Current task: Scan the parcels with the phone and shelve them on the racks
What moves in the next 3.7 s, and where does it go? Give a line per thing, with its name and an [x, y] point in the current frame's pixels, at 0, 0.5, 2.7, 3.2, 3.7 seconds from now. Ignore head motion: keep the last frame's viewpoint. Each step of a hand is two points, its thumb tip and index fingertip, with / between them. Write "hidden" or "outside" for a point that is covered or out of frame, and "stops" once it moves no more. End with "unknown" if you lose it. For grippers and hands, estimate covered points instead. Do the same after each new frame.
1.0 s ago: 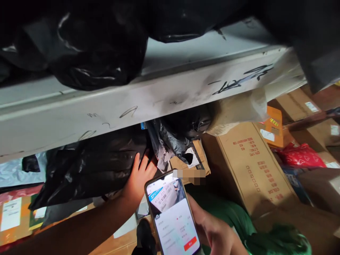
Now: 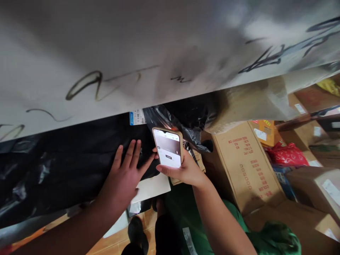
smartphone: [168, 149] [175, 158] [143, 204] [144, 181] [178, 159]
large black plastic parcel: [74, 166] [75, 157] hidden hidden [119, 159]
left hand: [140, 176]/[153, 155] [138, 155]/[148, 146] unknown
right hand: [157, 170]/[157, 146] [162, 180]/[160, 152] [145, 203]/[155, 185] [152, 201]/[137, 173] [167, 173]/[170, 154]

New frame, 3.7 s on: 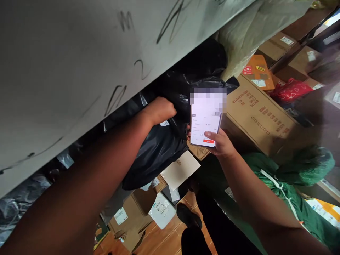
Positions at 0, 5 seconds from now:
smartphone: [206, 119] [178, 176]
right hand: [204, 133]/[196, 121] [202, 202]/[171, 158]

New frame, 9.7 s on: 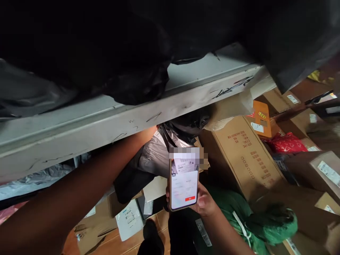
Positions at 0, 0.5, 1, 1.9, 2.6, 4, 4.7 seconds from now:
smartphone: [184, 181] [212, 151] [192, 176] [187, 177] [179, 171] [180, 173] [212, 191]
dark grey plastic parcel: hidden [161, 147] [164, 162] [157, 160] [153, 163] [153, 160] [163, 156]
right hand: [197, 205]/[175, 175] [208, 167]/[212, 148] [179, 192]/[189, 170] [190, 194]/[187, 167] [193, 179]/[182, 161] [188, 201]/[182, 166] [231, 219]/[212, 178]

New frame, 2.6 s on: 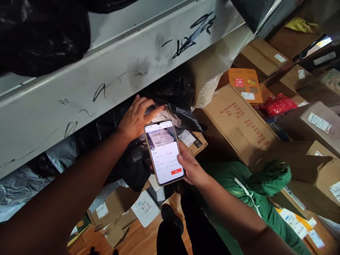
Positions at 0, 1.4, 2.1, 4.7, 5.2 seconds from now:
smartphone: [165, 152] [166, 154] [202, 163] [157, 114] [157, 120]
dark grey plastic parcel: [138, 152] [138, 149] [148, 143] [147, 156] [147, 156]
left hand: [152, 116]/[164, 107] [150, 115]/[163, 109] [139, 129]/[143, 132] unknown
right hand: [178, 157]/[168, 142] [177, 178]/[168, 147] [222, 183]/[201, 151] [166, 126]/[153, 103] [166, 133]/[155, 111]

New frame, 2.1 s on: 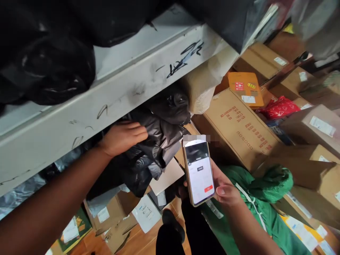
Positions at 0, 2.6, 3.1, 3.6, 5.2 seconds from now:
smartphone: [199, 171] [155, 122] [156, 128] [173, 151] [189, 102]
dark grey plastic parcel: [148, 150] [146, 162] stops
right hand: [217, 191]/[198, 158] [164, 134]/[152, 112] [164, 141]/[154, 119] [187, 174]/[173, 140] [200, 128]/[196, 118]

